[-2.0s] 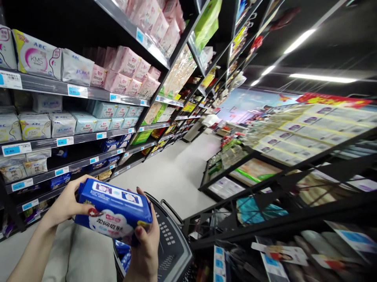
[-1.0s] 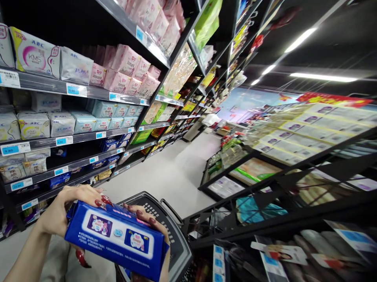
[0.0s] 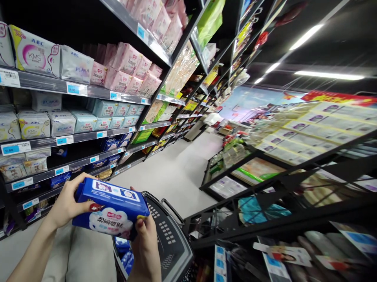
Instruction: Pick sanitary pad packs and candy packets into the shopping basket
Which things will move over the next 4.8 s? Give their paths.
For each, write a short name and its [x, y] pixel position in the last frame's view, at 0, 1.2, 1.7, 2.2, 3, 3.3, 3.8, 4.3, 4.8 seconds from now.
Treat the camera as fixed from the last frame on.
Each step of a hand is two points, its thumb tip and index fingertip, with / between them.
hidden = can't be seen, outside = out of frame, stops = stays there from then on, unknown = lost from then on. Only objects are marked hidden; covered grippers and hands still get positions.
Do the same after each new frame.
blue sanitary pad pack: [111, 208] [109, 205] [121, 200] [118, 200] [118, 201] [120, 201] [115, 202] [124, 187] [110, 228]
left hand: [99, 204]/[100, 183] [93, 175]/[96, 174] [92, 187]/[100, 171] [95, 185]/[100, 172] [96, 185]/[99, 173] [95, 206]/[97, 163] [96, 178]/[100, 180] [101, 179]/[105, 177] [99, 207]/[103, 181]

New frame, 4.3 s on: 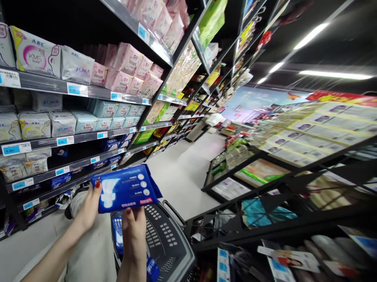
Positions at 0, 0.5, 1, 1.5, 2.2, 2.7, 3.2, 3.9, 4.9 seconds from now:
blue sanitary pad pack: [125, 189] [110, 230] [111, 196] [111, 197] [112, 197] [113, 197] [114, 199] stops
left hand: [101, 180]/[106, 178] [99, 208]/[104, 182] [97, 177]/[99, 175] [97, 177]/[99, 174] [97, 178]/[98, 173] [98, 178]/[99, 173] [101, 179]/[102, 174] stops
right hand: [127, 203]/[135, 185] [119, 223]/[116, 200] [142, 205]/[136, 192] [137, 205]/[136, 193] [137, 204]/[136, 193] [139, 204]/[137, 191] [141, 205]/[139, 192] stops

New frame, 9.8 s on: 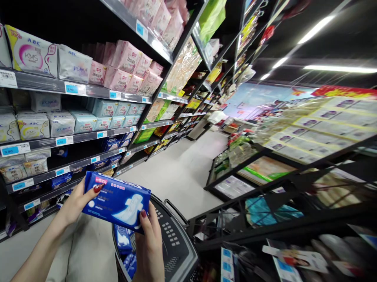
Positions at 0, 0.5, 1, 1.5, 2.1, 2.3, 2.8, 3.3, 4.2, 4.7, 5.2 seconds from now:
blue sanitary pad pack: [117, 201] [117, 201] [117, 201] [117, 202] [117, 202] [117, 202] [118, 231] [111, 207] [114, 199] [125, 209] [112, 227]
left hand: [102, 182]/[102, 177] [102, 182]/[102, 176] [103, 182]/[103, 177] [103, 183]/[103, 177] [103, 183]/[103, 177] [103, 184]/[103, 178] [91, 218]/[99, 197] [98, 187]/[100, 182] [95, 179]/[99, 171] [104, 248]/[116, 193] [111, 218]/[112, 180]
right hand: [142, 206]/[140, 193] [141, 207]/[140, 192] [142, 207]/[142, 193] [144, 207]/[141, 193] [144, 207]/[140, 193] [142, 208]/[141, 194] [149, 252]/[151, 225] [134, 210]/[135, 196] [147, 216]/[136, 192] [136, 208]/[146, 191] unknown

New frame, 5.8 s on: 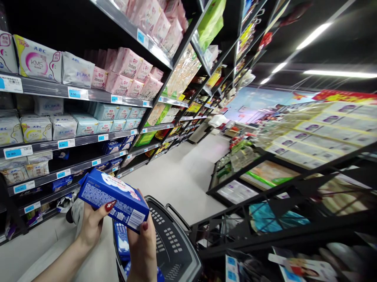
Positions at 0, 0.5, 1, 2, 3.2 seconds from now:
right hand: [143, 218]/[136, 191] [147, 216]/[140, 190] [148, 216]/[142, 190] [151, 219]/[141, 191] [146, 222]/[139, 192]

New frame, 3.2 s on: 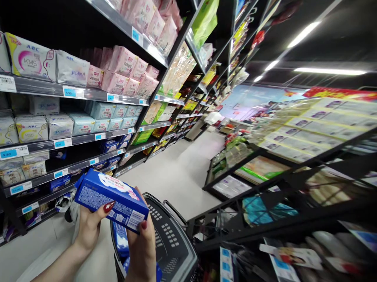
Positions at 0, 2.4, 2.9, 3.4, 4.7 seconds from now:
blue sanitary pad pack: [112, 201] [135, 208] [135, 208] [135, 208] hidden
blue sanitary pad pack: hidden [90, 147] [95, 159] [104, 179] [113, 213]
left hand: [105, 199]/[98, 182] [86, 141]/[84, 141] unknown

